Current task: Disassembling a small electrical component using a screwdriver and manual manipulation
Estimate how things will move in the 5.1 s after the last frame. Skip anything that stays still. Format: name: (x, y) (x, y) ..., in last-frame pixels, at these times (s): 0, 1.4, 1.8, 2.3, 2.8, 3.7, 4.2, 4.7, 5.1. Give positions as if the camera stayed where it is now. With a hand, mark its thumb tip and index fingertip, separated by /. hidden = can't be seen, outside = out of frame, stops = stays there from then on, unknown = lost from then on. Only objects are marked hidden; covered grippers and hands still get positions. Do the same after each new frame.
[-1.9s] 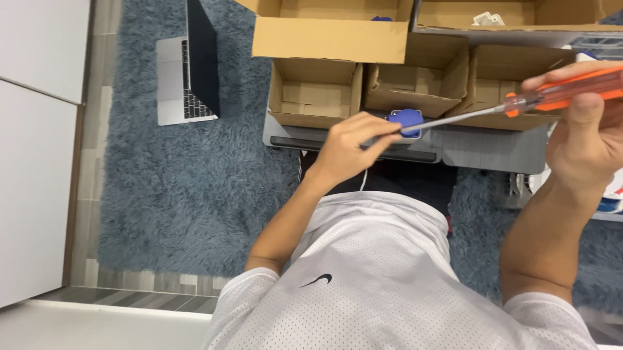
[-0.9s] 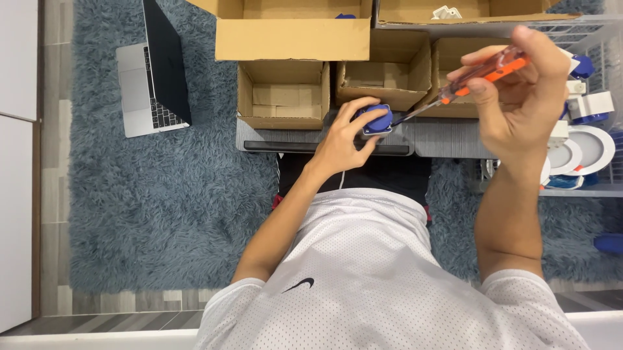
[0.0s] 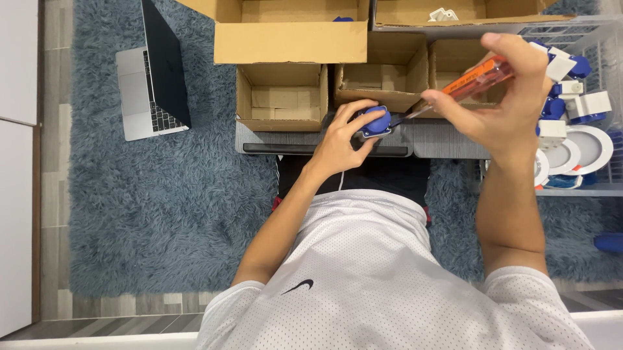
orange-handled screwdriver: (453, 91) (445, 94) (448, 91) (443, 89) (445, 91) (445, 94) (440, 95) (438, 94) (430, 99)
right hand: (426, 93)/(492, 43) (455, 104)/(463, 46) (425, 94)/(475, 39) (450, 99)/(472, 31) (413, 103)/(469, 41) (410, 104)/(468, 48) (449, 104)/(461, 46) (414, 96)/(458, 56) (443, 108)/(445, 65)

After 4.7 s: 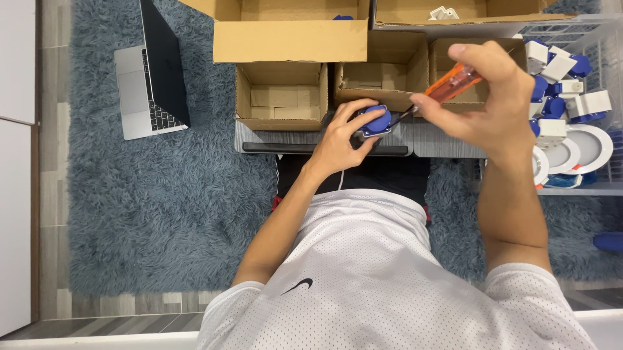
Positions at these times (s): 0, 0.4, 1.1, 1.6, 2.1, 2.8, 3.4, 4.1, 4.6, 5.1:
orange-handled screwdriver: (438, 93) (431, 98) (459, 92) (510, 132) (490, 128) (474, 127) (463, 131) stops
white and blue electrical socket: (375, 122) (374, 122) (372, 122) (370, 122) (373, 124) (332, 158) (355, 165) (343, 150) (352, 162) (354, 164)
left hand: (378, 134)/(383, 110) (379, 135)/(383, 110) (377, 137)/(381, 112) (378, 136)/(377, 108) (388, 142)/(371, 108) (313, 150)/(328, 129) (324, 156)/(350, 130) (323, 155)/(349, 125) (329, 175)/(335, 131) (362, 203)/(331, 131)
right hand: (414, 95)/(459, 55) (443, 107)/(446, 63) (439, 94)/(506, 39) (547, 129)/(577, 125) (520, 126)/(536, 119) (490, 135)/(501, 127) (363, 156)/(360, 128) (385, 133)/(371, 129) (386, 139)/(368, 132) (370, 148)/(368, 130)

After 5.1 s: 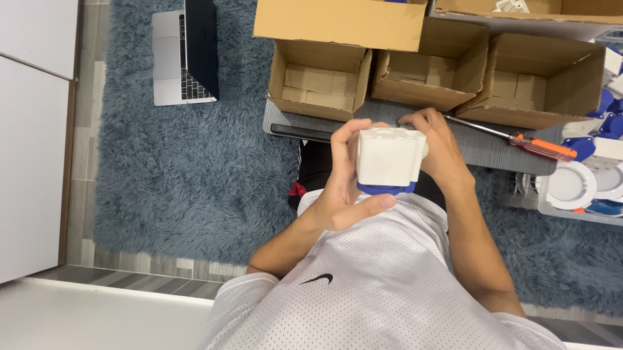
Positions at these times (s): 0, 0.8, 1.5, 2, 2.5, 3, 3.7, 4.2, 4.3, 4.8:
white and blue electrical socket: (389, 160) (380, 156) (383, 163) (384, 165) (379, 164) (379, 163) (383, 176) stops
left hand: (392, 204)/(369, 122) (386, 195)/(357, 119) (406, 198)/(368, 126) (412, 203)/(376, 125) (410, 204)/(373, 124) (407, 199)/(370, 124) (410, 203)/(389, 142) (405, 202)/(393, 153) (404, 196)/(394, 150) (402, 193)/(396, 153)
right hand: (401, 144)/(402, 124) (418, 137)/(412, 127) (440, 150)/(440, 151) (430, 154)/(430, 151) (419, 163)/(416, 161) (417, 159)/(415, 162) (426, 162)/(429, 155) (431, 155)/(426, 157) (428, 153)/(424, 156) (422, 159)/(419, 165)

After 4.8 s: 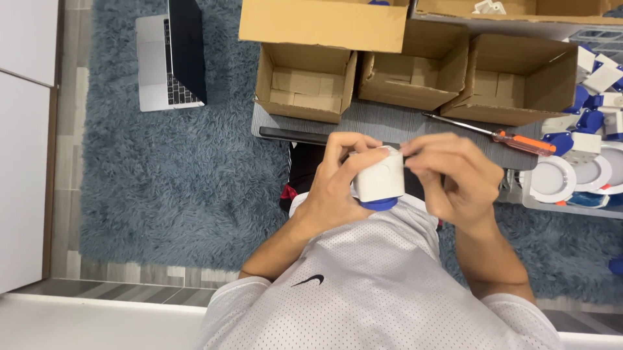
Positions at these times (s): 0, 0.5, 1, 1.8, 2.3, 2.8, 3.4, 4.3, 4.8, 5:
white and blue electrical socket: (379, 177) (381, 177) (374, 172) (376, 177) (373, 179) (383, 177) (377, 175) (372, 163) (373, 160) (374, 158)
left hand: (394, 191)/(386, 151) (391, 190)/(389, 153) (381, 180)/(378, 149) (390, 190)/(381, 152) (394, 193)/(378, 153) (399, 196)/(383, 149) (392, 202)/(375, 148) (376, 175)/(379, 147) (379, 171)/(381, 147) (378, 169)/(380, 145)
right hand: (412, 157)/(409, 163) (415, 163)/(411, 171) (401, 168)/(397, 177) (415, 158)/(410, 169) (408, 171)/(404, 185) (420, 165)/(424, 156) (419, 164)/(419, 162) (386, 175)/(387, 172) (390, 170)/(397, 172) (397, 157)/(404, 156)

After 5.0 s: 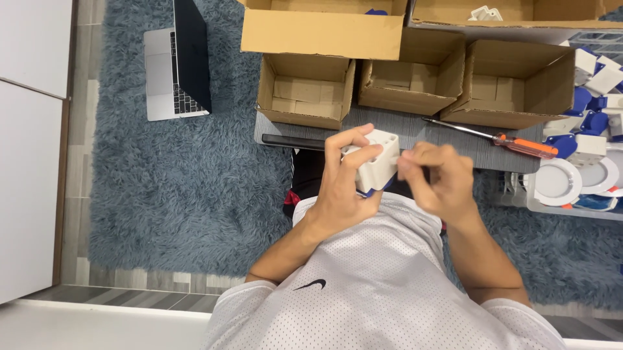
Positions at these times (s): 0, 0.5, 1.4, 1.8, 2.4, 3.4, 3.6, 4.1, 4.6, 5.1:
white and blue electrical socket: (374, 162) (373, 161) (368, 163) (366, 167) (367, 182) (374, 179) (373, 180) (372, 180) stops
small flat white scraper piece: hidden hidden (402, 168) (410, 171) (410, 180) hidden hidden hidden hidden hidden
left hand: (378, 173)/(379, 149) (379, 173)/(379, 149) (362, 168)/(370, 167) (369, 181)/(357, 162) (386, 202)/(367, 160) (389, 208)/(375, 146) (388, 209)/(377, 146) (388, 209)/(376, 147) (389, 215)/(377, 150) (390, 216)/(380, 152)
right hand: (397, 161)/(404, 160) (388, 164)/(395, 167) (410, 167)/(412, 160) (416, 168)/(419, 161) (407, 179)/(418, 174) (405, 188)/(400, 187) (404, 189)/(398, 187) (403, 188)/(397, 187) (405, 192)/(399, 193) (405, 191)/(399, 193)

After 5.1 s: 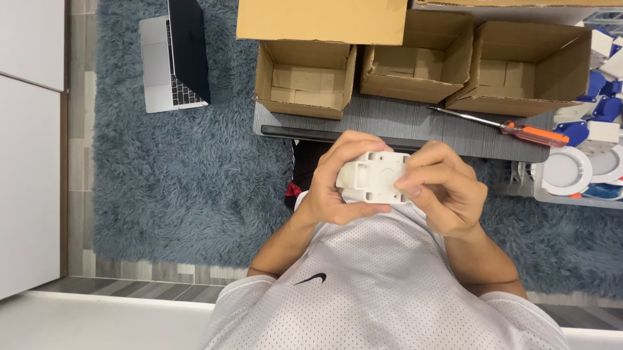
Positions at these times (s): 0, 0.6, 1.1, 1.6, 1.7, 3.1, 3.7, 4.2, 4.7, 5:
white and blue electrical socket: (376, 178) (376, 179) (375, 181) (375, 180) (375, 180) (373, 179) (373, 178) (368, 132) (391, 124) (392, 128)
small flat white scraper piece: hidden hidden hidden hidden hidden hidden hidden (424, 147) (430, 121) (432, 113)
left hand: (392, 210)/(381, 144) (392, 212)/(382, 146) (392, 213)/(382, 146) (392, 213)/(382, 146) (392, 214)/(382, 146) (391, 211)/(379, 146) (393, 210)/(379, 144) (368, 161)/(359, 106) (407, 145)/(384, 94) (409, 152)/(389, 101)
right hand: (408, 184)/(401, 186) (411, 188)/(402, 188) (411, 188)/(401, 186) (408, 189)/(402, 187) (409, 190)/(403, 188) (409, 189)/(402, 189) (408, 190)/(403, 190) (424, 149)/(429, 137) (428, 124)/(429, 116) (433, 117)/(435, 105)

